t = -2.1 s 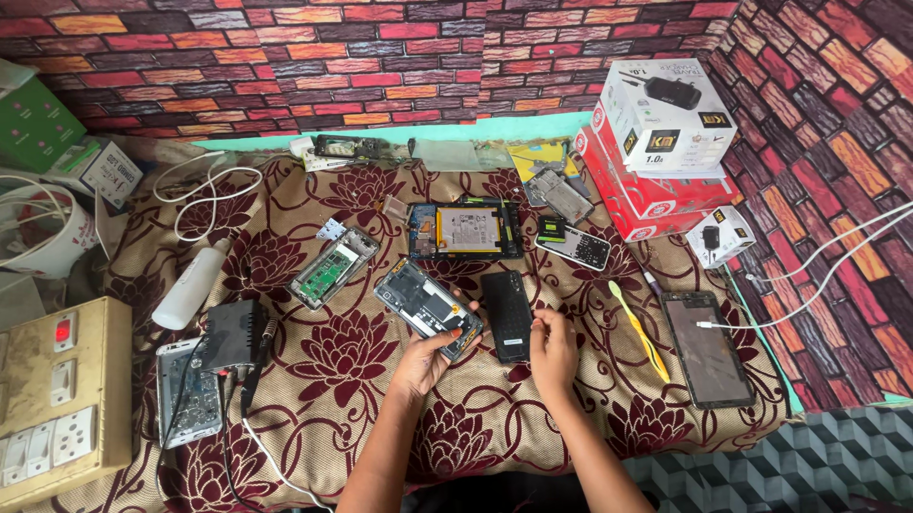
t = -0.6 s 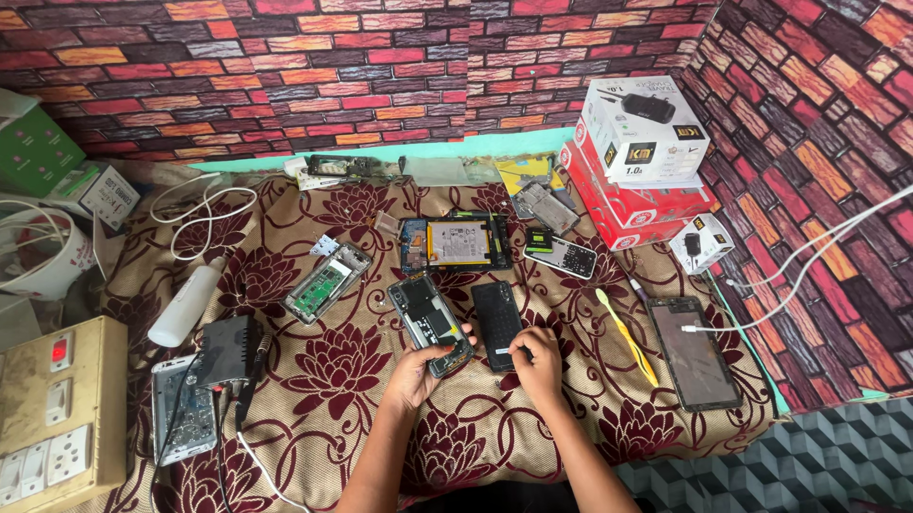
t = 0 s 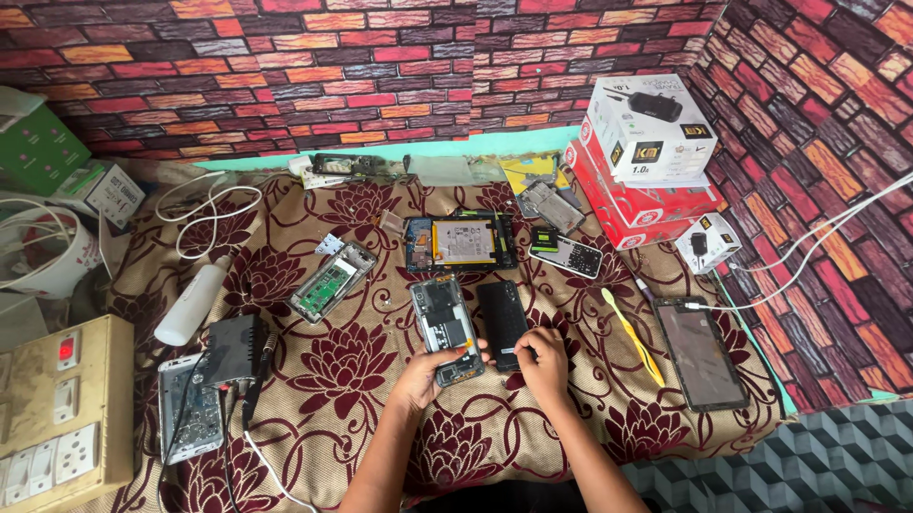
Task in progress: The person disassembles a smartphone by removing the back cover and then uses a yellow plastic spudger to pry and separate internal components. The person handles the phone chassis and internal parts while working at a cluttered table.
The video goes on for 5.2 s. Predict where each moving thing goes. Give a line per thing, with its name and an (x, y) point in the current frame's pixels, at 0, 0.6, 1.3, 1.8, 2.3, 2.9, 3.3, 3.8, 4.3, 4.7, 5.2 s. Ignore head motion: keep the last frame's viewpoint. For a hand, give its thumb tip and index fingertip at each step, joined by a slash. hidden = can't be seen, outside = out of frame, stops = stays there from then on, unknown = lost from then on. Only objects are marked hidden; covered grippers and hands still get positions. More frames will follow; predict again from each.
thin yellow-green and black screwdriver: (501, 238) (501, 238) (501, 238) (501, 238) (501, 238) (501, 238) (498, 237) (538, 277) (518, 303) (525, 316) (521, 341)
right hand: (521, 348)/(520, 349) (520, 349)/(520, 351) (513, 349)/(510, 340) (498, 354)/(488, 330) (501, 349)/(496, 321) (501, 301)/(501, 284) (510, 280)/(500, 254) (534, 282)/(537, 269) (514, 315)/(522, 292) (523, 321)/(557, 295) (514, 345)/(550, 323)

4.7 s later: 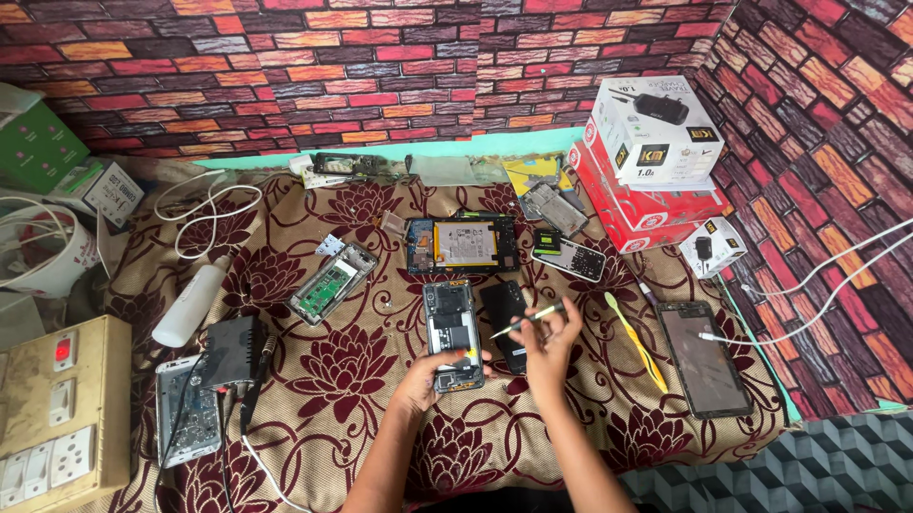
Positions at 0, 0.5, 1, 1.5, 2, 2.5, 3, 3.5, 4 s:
opened smartphone chassis: (454, 335) (456, 341) (468, 362) (475, 362) stops
thin yellow-green and black screwdriver: (529, 319) (525, 344) (536, 344) (559, 332) (501, 316) (495, 320) (487, 325) (474, 325) (475, 325)
left hand: (463, 352)/(477, 339) (464, 349)/(472, 336) (470, 350)/(485, 345) (480, 352)/(478, 341) (483, 354)/(478, 339) (483, 354)/(479, 337) (479, 360)/(479, 338) stops
right hand: (527, 323)/(561, 298) (517, 347)/(553, 326) (520, 348)/(571, 330) (546, 331)/(595, 318) (487, 324)/(533, 299) (480, 329)/(526, 302) (473, 335)/(506, 311) (464, 339)/(482, 323) (467, 332)/(486, 316)

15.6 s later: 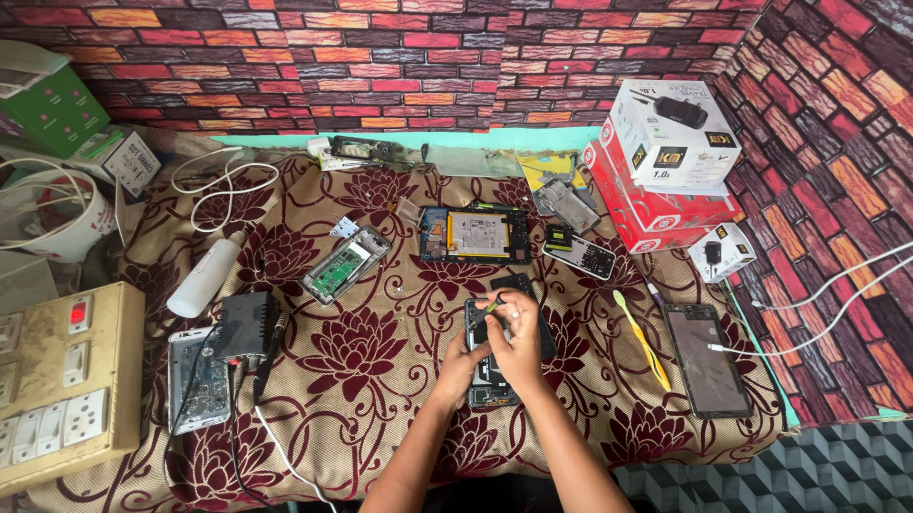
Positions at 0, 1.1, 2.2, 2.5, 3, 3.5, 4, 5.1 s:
thin yellow-green and black screwdriver: (491, 306) (477, 315) (536, 301) (562, 299) (511, 300) (498, 307) (483, 308) (489, 303)
right hand: (490, 320)/(503, 295) (486, 336)/(471, 325) (533, 328)/(527, 319) (563, 302)/(570, 263) (503, 303)/(536, 271) (487, 314)/(510, 285) (471, 317)/(482, 292) (485, 314)/(498, 290)

